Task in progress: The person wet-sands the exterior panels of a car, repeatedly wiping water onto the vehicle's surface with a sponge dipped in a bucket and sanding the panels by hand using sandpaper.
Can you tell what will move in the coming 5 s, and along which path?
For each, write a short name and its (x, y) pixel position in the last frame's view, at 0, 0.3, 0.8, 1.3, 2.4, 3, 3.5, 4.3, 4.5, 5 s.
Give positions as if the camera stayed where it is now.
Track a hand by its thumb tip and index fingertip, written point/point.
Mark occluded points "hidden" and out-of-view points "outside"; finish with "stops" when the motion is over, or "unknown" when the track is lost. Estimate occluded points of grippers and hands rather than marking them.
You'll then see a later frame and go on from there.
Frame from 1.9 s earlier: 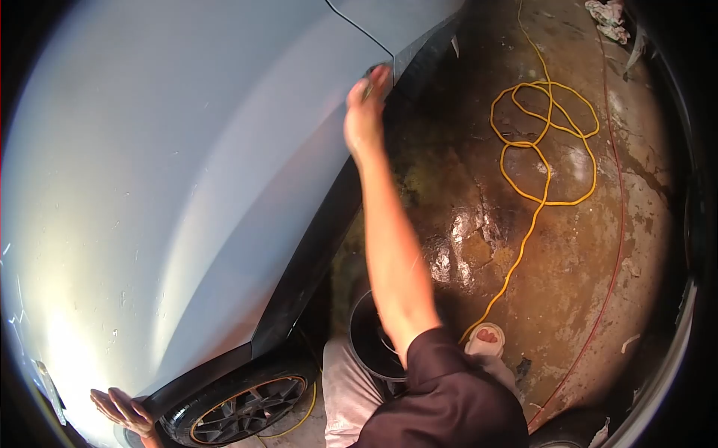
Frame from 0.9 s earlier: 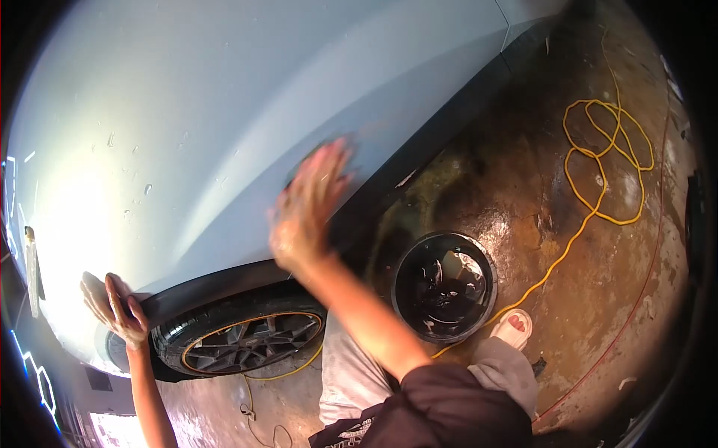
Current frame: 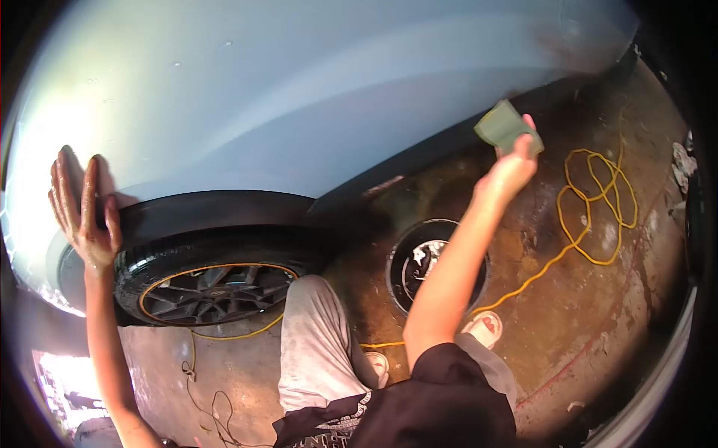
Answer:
green sandpaper block: (507, 129) (291, 216) (480, 188) (495, 243) (449, 197) (456, 210) (431, 259) (459, 203) (469, 179) (500, 89)
black wet sponge: hidden hidden hidden (423, 271) (393, 71) (468, 83) (414, 246) hidden hidden hidden
left hand: (102, 192)/(90, 155) (99, 192)/(89, 157) (361, 244)/(379, 228) (432, 292)/(437, 273) (379, 92)/(429, 70) (471, 123)/(485, 115) (399, 259)/(421, 251) (292, 167)/(332, 123) (231, 177)/(262, 127) (233, 172)/(268, 123)
right hand: (515, 125)/(514, 112) (310, 189)/(339, 147) (486, 186)/(487, 176) (498, 243)/(499, 241) (462, 195)/(462, 183) (473, 212)/(470, 204) (448, 263)/(442, 261) (385, 115)/(428, 99) (364, 121)/(408, 93) (481, 80)/(506, 76)

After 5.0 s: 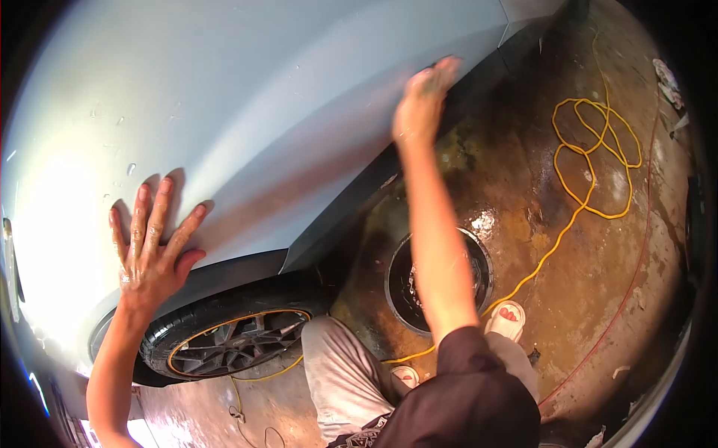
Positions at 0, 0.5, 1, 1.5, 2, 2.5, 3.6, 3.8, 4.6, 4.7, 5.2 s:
green sandpaper block: (433, 76) (448, 61) (411, 80) (363, 126) (419, 92) hidden (333, 130) (313, 148) (247, 212) (384, 95) (443, 84)
right hand: (405, 77)/(437, 58) (415, 57)/(444, 49) (383, 90)/(422, 68) (346, 121)/(387, 91) (412, 79)/(446, 66) (393, 100)/(426, 77) (293, 155)/(347, 111) (259, 207)/(275, 161) (235, 235)/(251, 182) (355, 110)/(393, 87) (451, 79)/(459, 78)

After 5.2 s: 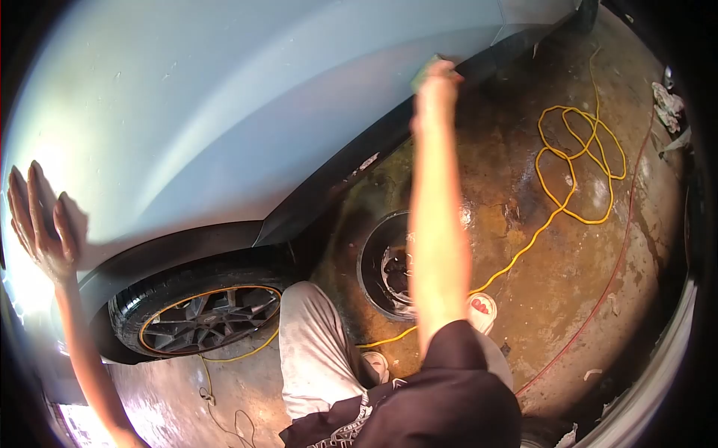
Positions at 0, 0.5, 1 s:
green sandpaper block: (431, 73) (262, 194) (476, 103)
right hand: (440, 68)/(448, 69) (270, 187)/(285, 136) (473, 93)/(477, 93)

